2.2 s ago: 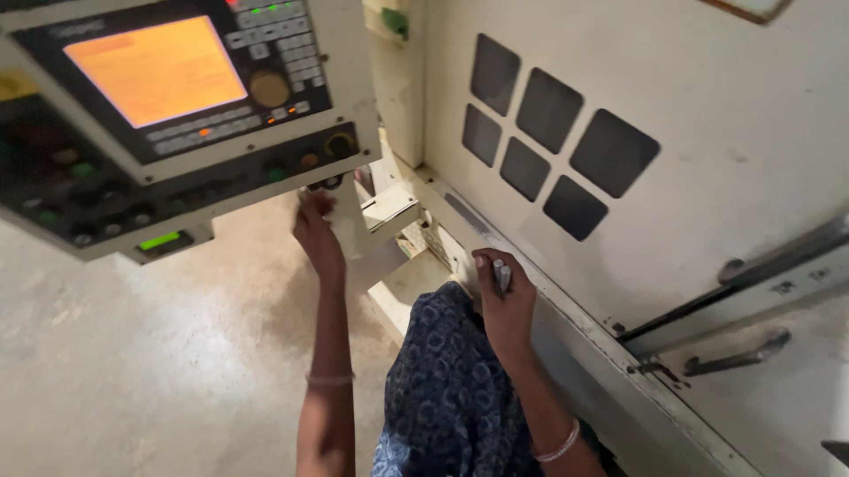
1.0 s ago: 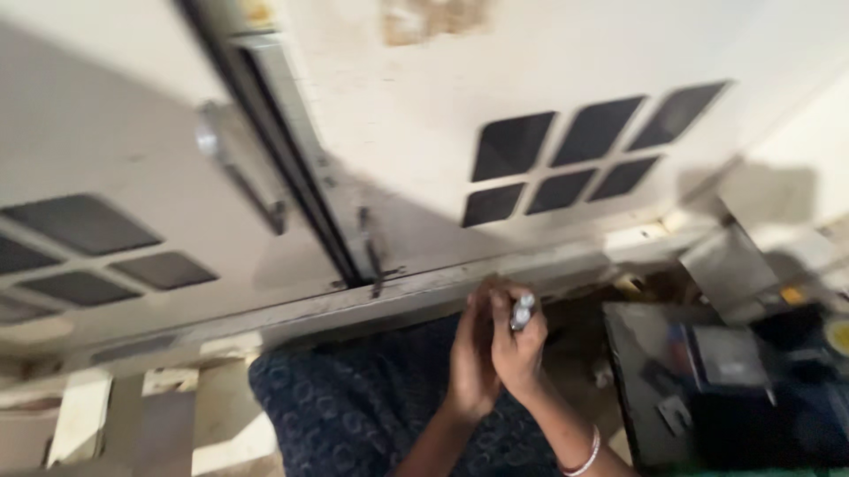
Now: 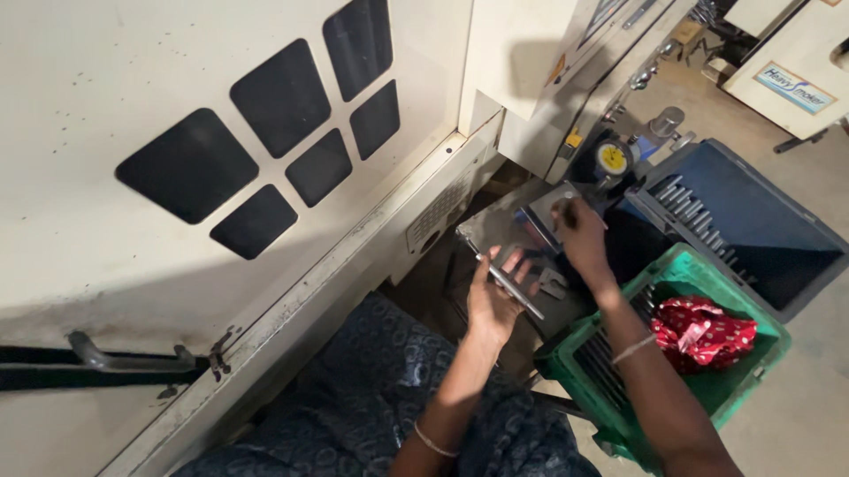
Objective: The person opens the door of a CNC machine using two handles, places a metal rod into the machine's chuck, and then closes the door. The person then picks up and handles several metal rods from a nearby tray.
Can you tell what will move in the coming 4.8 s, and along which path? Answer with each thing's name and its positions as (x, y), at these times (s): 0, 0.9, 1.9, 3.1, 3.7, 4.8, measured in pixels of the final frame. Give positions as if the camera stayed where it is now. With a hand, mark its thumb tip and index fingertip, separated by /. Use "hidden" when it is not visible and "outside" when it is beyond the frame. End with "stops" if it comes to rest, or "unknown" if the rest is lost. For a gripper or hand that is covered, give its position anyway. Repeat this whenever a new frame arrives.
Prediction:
shiny steel rod: (511, 286) (495, 297) (485, 294) (565, 229) (573, 218) (583, 197)
shiny steel rod: (569, 215) (584, 203) (515, 253) (486, 295) (480, 299) (479, 299)
left hand: (483, 258)/(497, 250) (472, 271)/(479, 266) (461, 264)/(489, 263) (473, 267)/(483, 257) (464, 272)/(472, 263) (463, 272)/(471, 264)
right hand: (553, 212)/(557, 208) (566, 206)/(565, 202) (504, 271)/(501, 265) (547, 227)/(557, 212) (561, 218)/(558, 214) (564, 196)/(570, 192)

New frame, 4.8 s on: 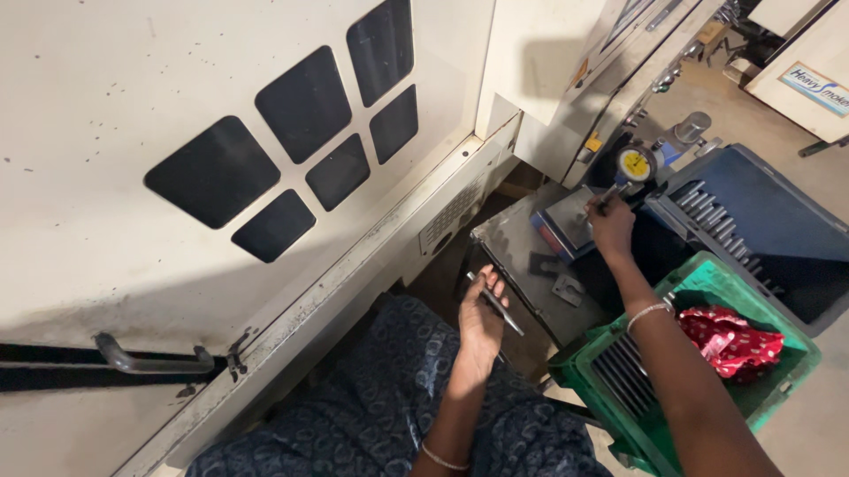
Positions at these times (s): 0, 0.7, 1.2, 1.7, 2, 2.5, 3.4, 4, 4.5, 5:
shiny steel rod: (604, 201) (565, 226) (555, 256) (544, 247) (537, 241) (520, 253) (510, 282) (501, 259) (480, 271) (479, 281)
shiny steel rod: (495, 303) (555, 236) (544, 258) (526, 249) (516, 256) (498, 264) (499, 291) (476, 261) (471, 247) (471, 248)
dark snap gauge: (545, 265) (545, 265) (530, 272) (516, 278) (492, 276) (492, 269) (489, 293) (483, 286) (484, 280) (482, 288)
left hand: (480, 276)/(488, 268) (525, 230)/(490, 202) (540, 291)/(550, 269) (512, 278)/(512, 269) (481, 243)/(493, 248) (483, 236)/(495, 250) (485, 265)/(494, 277) (478, 257)/(498, 271) (475, 246)/(494, 253) (472, 245)/(491, 253)
right hand: (584, 200)/(590, 197) (558, 235)/(547, 238) (545, 264)/(541, 264) (533, 256)/(534, 265) (530, 252)/(526, 267) (513, 269)/(526, 280) (492, 300)/(496, 304) (505, 273)/(504, 258) (499, 279)/(493, 258) (496, 293)/(493, 277)

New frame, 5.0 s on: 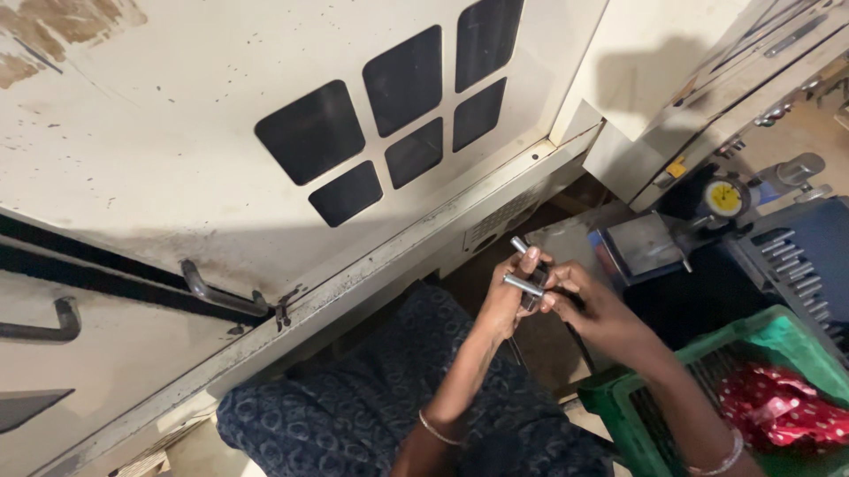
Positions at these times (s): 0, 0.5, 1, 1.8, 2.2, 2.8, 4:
shiny steel rod: (531, 288) (548, 293) (577, 268) (674, 297) (660, 297) (650, 293) (579, 278)
shiny steel rod: (528, 253) (550, 256) (556, 287) (667, 292) (654, 291) (642, 288) (540, 283)
dark snap gauge: (533, 294) (556, 285) (543, 297) (579, 284) (578, 284) (578, 284) hidden
silver snap gauge: hidden hidden hidden (614, 320) (605, 330) (592, 345) (536, 286)
left hand: (531, 250)/(547, 262) (556, 254)/(569, 268) (548, 260)/(560, 277) (565, 285)/(563, 266) (600, 375)/(613, 327) (570, 355)/(586, 346) (528, 254)/(540, 269)
right hand: (547, 302)/(546, 286) (536, 308)/(564, 285) (580, 259)/(575, 259) (676, 276)/(666, 276) (660, 279)/(655, 276) (649, 272)/(636, 271) (560, 293)/(560, 281)

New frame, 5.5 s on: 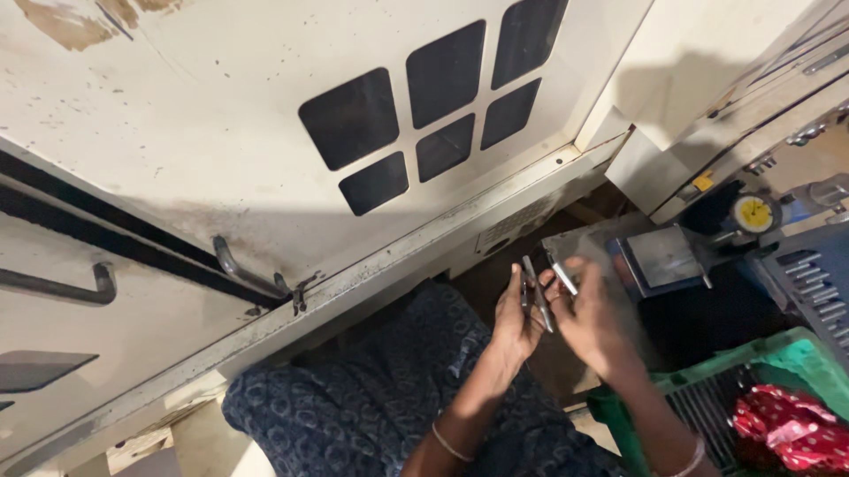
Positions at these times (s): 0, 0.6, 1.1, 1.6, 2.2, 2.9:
shiny steel rod: (564, 277) (541, 287) (538, 287) (540, 291) (573, 285) (653, 304)
shiny steel rod: (539, 294) (524, 262) (540, 262) (544, 257) (529, 289) (644, 298)
silver snap gauge: (525, 295) (532, 289) (533, 292) (536, 296) (543, 292) (589, 297)
left hand: (511, 270)/(532, 286) (521, 252)/(528, 272) (527, 254)/(541, 271) (535, 251)/(545, 271) (531, 264)/(549, 275) (580, 273)/(583, 273)
right hand: (561, 299)/(576, 270) (547, 304)/(541, 255) (547, 304)/(559, 263) (552, 308)/(554, 291) (561, 283)/(555, 281) (645, 293)/(635, 287)

